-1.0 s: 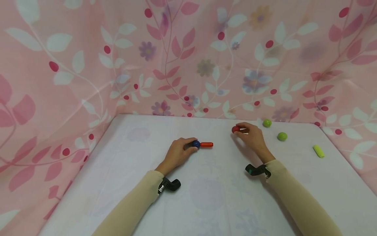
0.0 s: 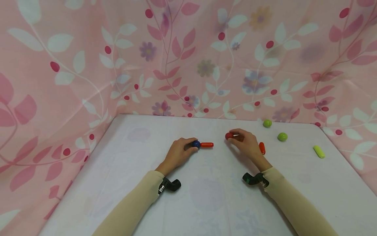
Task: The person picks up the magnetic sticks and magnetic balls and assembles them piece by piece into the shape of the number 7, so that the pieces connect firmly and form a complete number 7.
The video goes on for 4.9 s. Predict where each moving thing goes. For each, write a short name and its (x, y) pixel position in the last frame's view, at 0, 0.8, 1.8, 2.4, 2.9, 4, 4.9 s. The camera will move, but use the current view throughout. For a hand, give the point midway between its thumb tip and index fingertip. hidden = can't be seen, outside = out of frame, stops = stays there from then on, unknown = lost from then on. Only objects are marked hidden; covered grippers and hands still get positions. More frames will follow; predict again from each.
red magnetic ball: (229, 136) (228, 140) (224, 141) (221, 143) (219, 142) stops
right hand: (229, 136) (227, 140) (224, 142) (220, 143) (219, 143) (216, 144) (216, 145)

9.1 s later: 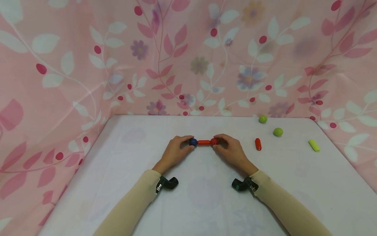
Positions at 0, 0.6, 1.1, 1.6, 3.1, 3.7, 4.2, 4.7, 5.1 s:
right hand: (213, 143) (213, 142) (214, 142) (218, 141) (245, 137) (255, 141) (256, 145) stops

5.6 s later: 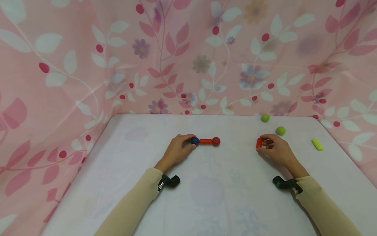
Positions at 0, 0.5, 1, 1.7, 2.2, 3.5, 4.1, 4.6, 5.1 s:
red magnetic stick: (259, 143) (258, 143) (257, 142) (247, 144) (240, 145) (221, 149) (217, 150) stops
right hand: (259, 144) (257, 144) (256, 143) (246, 145) (240, 146) (221, 150) (217, 152) stops

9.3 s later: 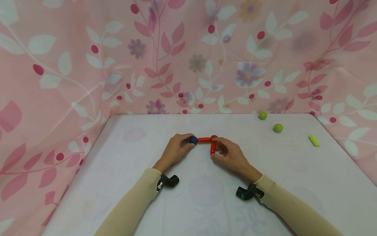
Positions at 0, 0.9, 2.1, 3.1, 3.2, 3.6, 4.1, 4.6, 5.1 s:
right hand: (211, 149) (211, 151) (211, 151) (213, 147) (214, 146) (216, 145) (220, 143) (232, 137) (243, 132)

